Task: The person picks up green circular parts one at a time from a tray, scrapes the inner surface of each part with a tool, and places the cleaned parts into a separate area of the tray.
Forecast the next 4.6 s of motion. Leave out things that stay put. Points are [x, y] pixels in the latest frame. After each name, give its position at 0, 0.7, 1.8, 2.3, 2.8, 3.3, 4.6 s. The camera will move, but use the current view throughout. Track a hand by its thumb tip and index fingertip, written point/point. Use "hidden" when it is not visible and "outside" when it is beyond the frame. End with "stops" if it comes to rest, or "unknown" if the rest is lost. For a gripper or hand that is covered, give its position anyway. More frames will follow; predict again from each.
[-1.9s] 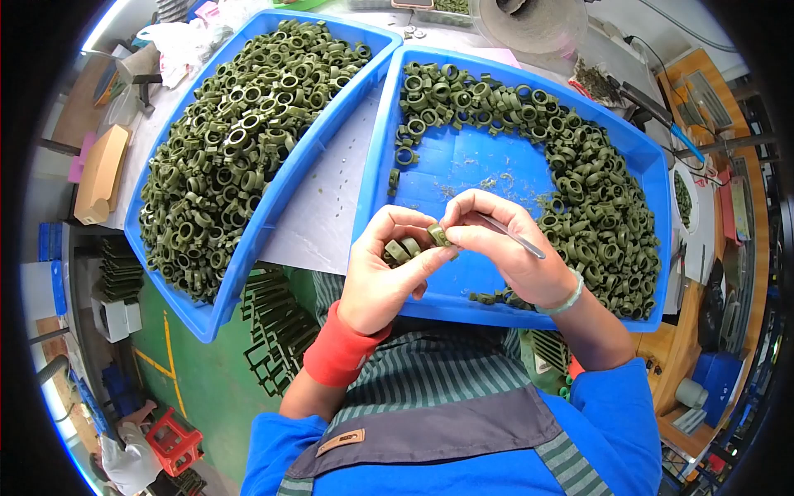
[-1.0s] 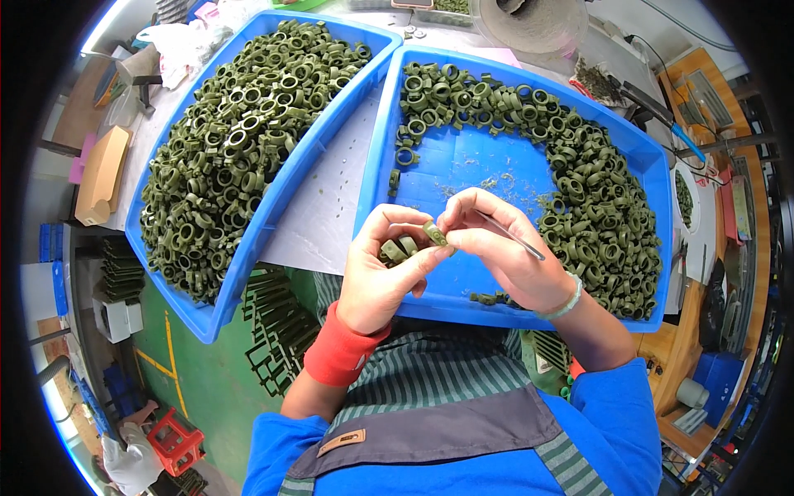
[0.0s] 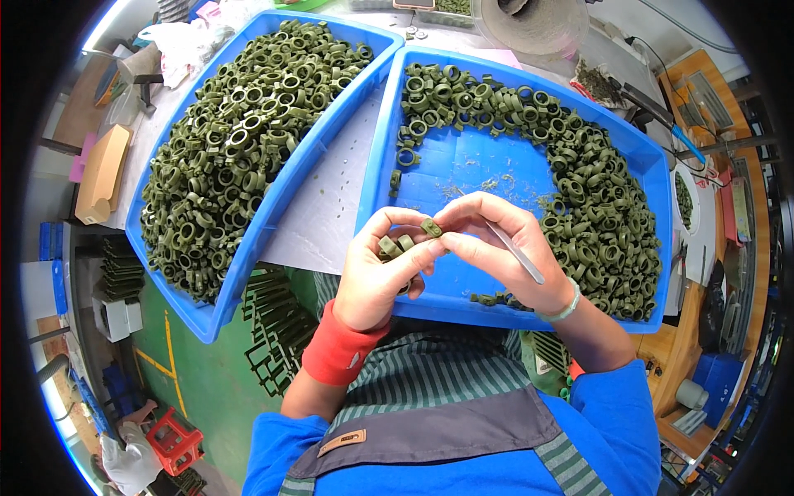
metal scalpel: [504, 238] [509, 232] [510, 236] [486, 238] [494, 240] stops
green plastic ring: [431, 228] [443, 241] [446, 247] [439, 224] [442, 226] [436, 226] [435, 230]
handful of green plastic rings: [396, 247] [402, 254] [405, 256] [386, 245] [385, 245] [383, 249] [377, 254]
left hand: [436, 247]/[429, 222] [442, 254]/[438, 233] [447, 258]/[445, 242] [425, 237]/[422, 219] [425, 232]/[424, 222] [423, 233]/[424, 211] [418, 241]/[423, 217]
right hand: [452, 242]/[440, 223] [458, 243]/[448, 229] stops

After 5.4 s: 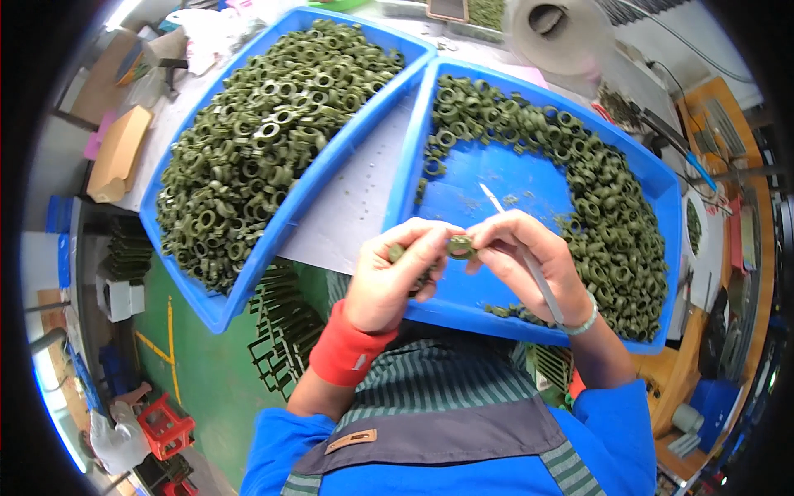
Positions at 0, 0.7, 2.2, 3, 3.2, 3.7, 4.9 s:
metal scalpel: [526, 253] [483, 202] [495, 227] [516, 233] [514, 228] [554, 203] [513, 283]
green plastic ring: [433, 167] [433, 167] [454, 228] [461, 219] [466, 225] [456, 252] [443, 232]
left hand: [439, 238]/[458, 235] [306, 104]/[295, 75] [439, 225]/[445, 208] [440, 236]/[439, 209] [443, 239]/[444, 208] [439, 240]/[448, 227] [428, 222]/[431, 202]
right hand: [484, 258]/[478, 243] [456, 208]/[465, 190] [458, 254]/[478, 236] [482, 230]/[480, 207] [478, 233]/[479, 207] [543, 187]/[507, 183] [470, 277]/[468, 255]

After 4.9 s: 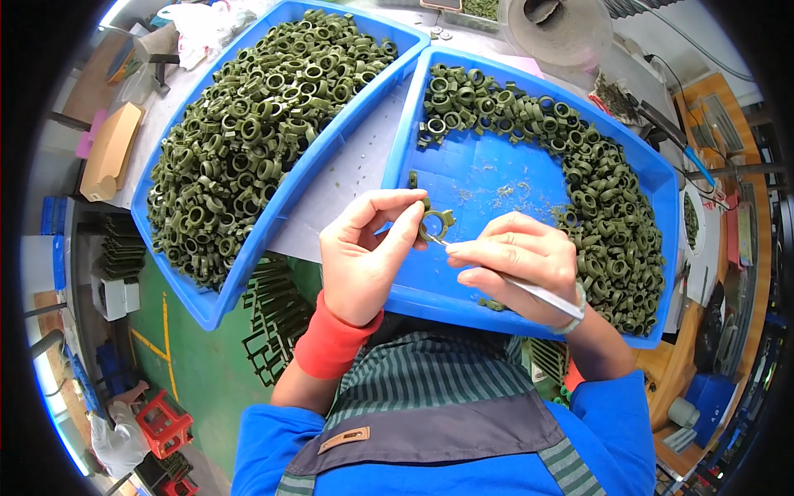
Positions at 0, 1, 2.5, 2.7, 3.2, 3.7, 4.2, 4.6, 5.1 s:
metal scalpel: [506, 277] [504, 221] [501, 225] [503, 226] [499, 223] [501, 222] [503, 228] stops
green plastic ring: [433, 224] [446, 221] [450, 228] [448, 225] [444, 221] [452, 218] [445, 223] [444, 231] [444, 239]
left hand: [418, 214]/[421, 193] [427, 226]/[433, 200] [430, 235]/[439, 214] [428, 230]/[430, 205] [426, 227]/[426, 201] [439, 233]/[436, 208] [426, 230]/[427, 209] [423, 232]/[429, 215] [421, 236]/[427, 218]
right hand: [461, 271]/[459, 248] [459, 243]/[466, 221] [469, 243]/[459, 228] [469, 241]/[454, 224] [459, 241]/[450, 217] [464, 232]/[456, 212] [465, 236]/[448, 216] [465, 237]/[449, 221] [466, 242]/[453, 228]

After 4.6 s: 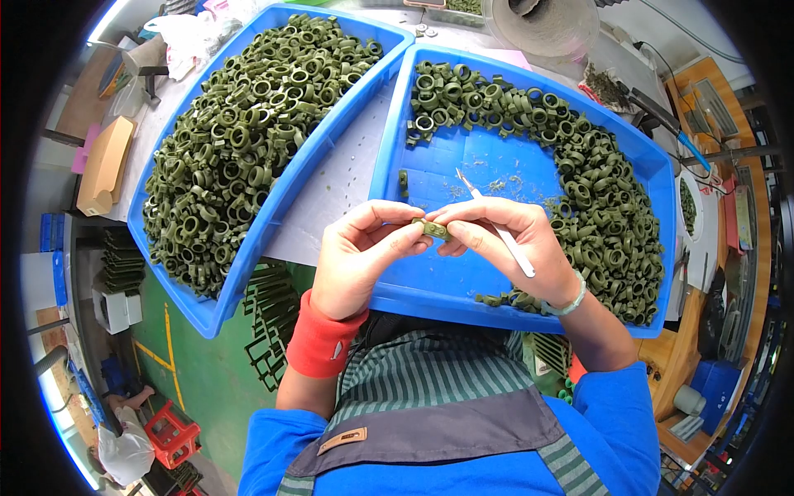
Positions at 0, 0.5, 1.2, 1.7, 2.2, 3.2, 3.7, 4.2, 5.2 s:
metal scalpel: [496, 224] [498, 224] [495, 216] [492, 217] [431, 170] [482, 211] [522, 182] [510, 198] [468, 213]
green plastic ring: [434, 229] [435, 237] [435, 220] [436, 227] [361, 212] [376, 242] [375, 246] [381, 257] [386, 246]
green plastic ring: [403, 182] [403, 182] [403, 182] [403, 182] [403, 176] [421, 214] [422, 225] [432, 239] [429, 230]
left hand: [413, 232]/[419, 214] [412, 235]/[418, 217] [420, 233]/[421, 208] [417, 233]/[423, 214] [334, 209]/[356, 188] [417, 230]/[420, 209] [415, 231]/[428, 213] [420, 237]/[435, 219] [415, 224]/[423, 207]
right hand: [455, 234]/[439, 218] [457, 239]/[443, 226] [453, 233]/[448, 214] [452, 242]/[447, 223] [404, 186]/[419, 175] [444, 223]/[440, 202] [512, 178]/[482, 168] [497, 197]/[482, 208] [441, 227]/[445, 207]

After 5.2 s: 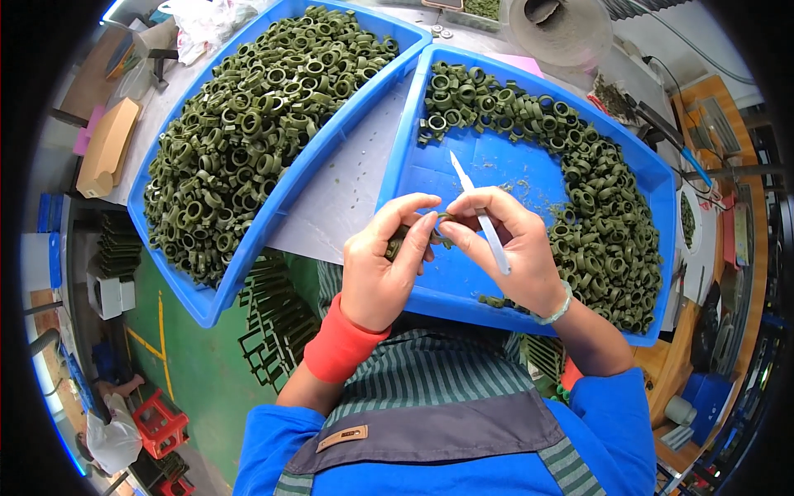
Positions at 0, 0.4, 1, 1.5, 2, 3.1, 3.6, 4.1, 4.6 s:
metal scalpel: [480, 213] [488, 208] [489, 205] [494, 199] [524, 198] [486, 206] stops
green plastic ring: [396, 242] [379, 240] [377, 238] [383, 240] [383, 238] [390, 244] [387, 240] [380, 241] [379, 239]
left hand: [427, 221]/[435, 205] [416, 220]/[424, 209] [414, 218]/[424, 209] [428, 232]/[423, 208] [427, 232]/[426, 210] [432, 235]/[432, 217] [430, 238]/[432, 219] [426, 238]/[431, 222] [422, 239]/[430, 222]
right hand: [453, 226]/[457, 206] [458, 224]/[462, 210] [459, 224]/[463, 205] [459, 225]/[465, 198] [493, 187]/[476, 172] [458, 229]/[452, 212] [464, 229]/[448, 213] [465, 228]/[448, 219] [462, 233]/[448, 222]

